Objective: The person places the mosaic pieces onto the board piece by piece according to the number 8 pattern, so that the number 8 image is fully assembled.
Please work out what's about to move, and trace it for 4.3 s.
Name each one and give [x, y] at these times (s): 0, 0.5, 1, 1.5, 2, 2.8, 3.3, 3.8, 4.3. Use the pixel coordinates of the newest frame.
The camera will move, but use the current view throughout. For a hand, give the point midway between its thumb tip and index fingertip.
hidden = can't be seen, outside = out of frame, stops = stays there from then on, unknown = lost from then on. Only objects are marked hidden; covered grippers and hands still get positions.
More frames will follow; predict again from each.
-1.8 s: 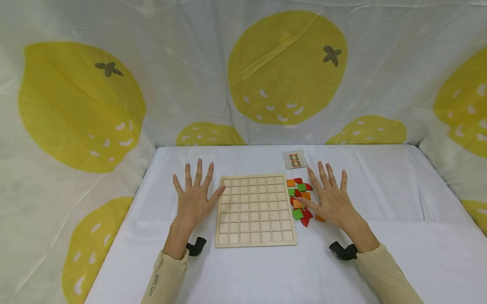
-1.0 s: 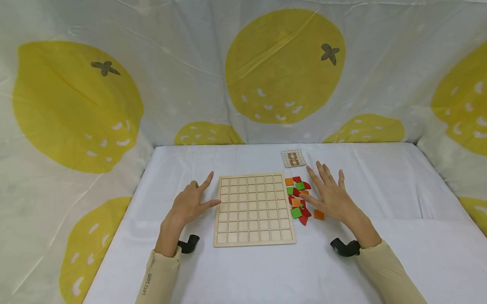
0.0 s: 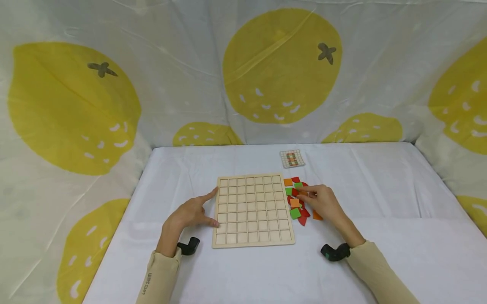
red quarter-circle tile: [294, 193] [293, 191] [294, 189] [275, 188] [264, 187] [261, 187] stops
right hand: [292, 194] [290, 193] [290, 192] [272, 191] [261, 190] [256, 188] [254, 189] [270, 185] [293, 185]

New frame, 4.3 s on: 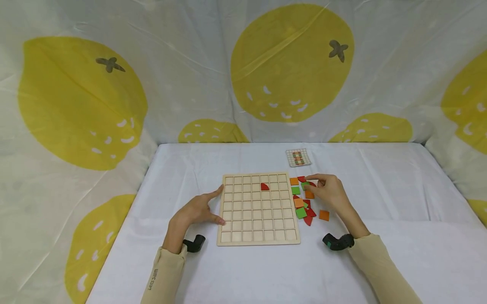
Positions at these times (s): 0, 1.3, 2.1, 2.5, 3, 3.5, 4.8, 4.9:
orange square tile: [309, 194] [308, 194] [305, 187] [282, 186] [260, 186] [257, 186] stops
right hand: [300, 184] [308, 196] [302, 189] [280, 188] [257, 188] [254, 186] [258, 184] [264, 184]

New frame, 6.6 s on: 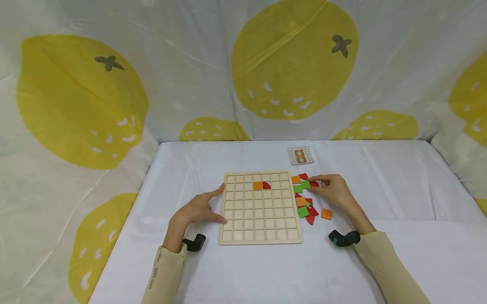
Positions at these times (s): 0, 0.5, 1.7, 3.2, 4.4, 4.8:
green square tile: [305, 184] [301, 185] [270, 193] stops
right hand: [304, 185] [300, 186] [267, 194] [282, 185] [307, 184] [308, 187]

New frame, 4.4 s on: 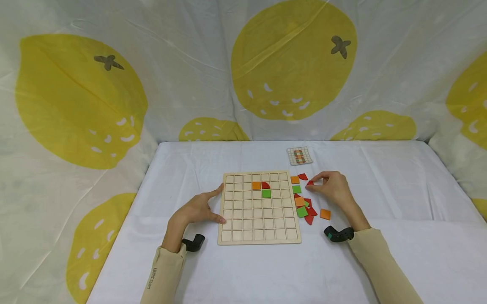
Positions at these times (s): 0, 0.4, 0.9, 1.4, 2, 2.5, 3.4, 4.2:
red quarter-circle tile: [310, 183] [310, 186] [312, 190] [312, 191] [312, 191] [312, 191] [272, 199] [267, 203]
right hand: [306, 185] [307, 187] [310, 191] [309, 193] [308, 193] [308, 193] [267, 202] [262, 203]

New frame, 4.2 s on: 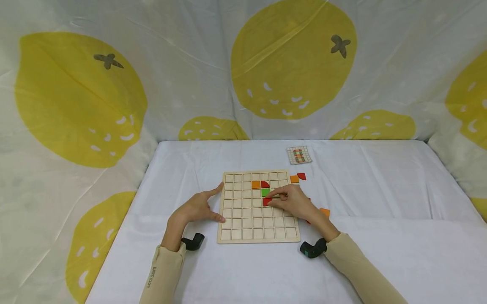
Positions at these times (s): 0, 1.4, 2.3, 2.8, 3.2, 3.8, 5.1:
orange square tile: [294, 179] [294, 179] [299, 180] [300, 179] [294, 179] [262, 200] [257, 202]
right hand: [262, 202] [291, 178] [298, 181] [299, 180] [291, 181] [259, 201] [252, 203]

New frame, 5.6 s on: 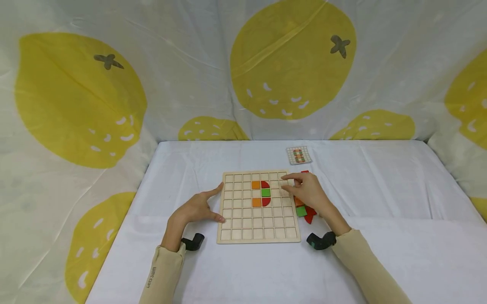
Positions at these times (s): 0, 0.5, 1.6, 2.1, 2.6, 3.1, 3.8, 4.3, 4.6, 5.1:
red quarter-circle tile: [305, 171] [306, 173] [301, 179] [299, 179] [292, 179] [268, 187] [248, 186] stops
right hand: [277, 184] [301, 175] [300, 185] [297, 181] [289, 181] [264, 188] [243, 185] [242, 186] [242, 185] [246, 184]

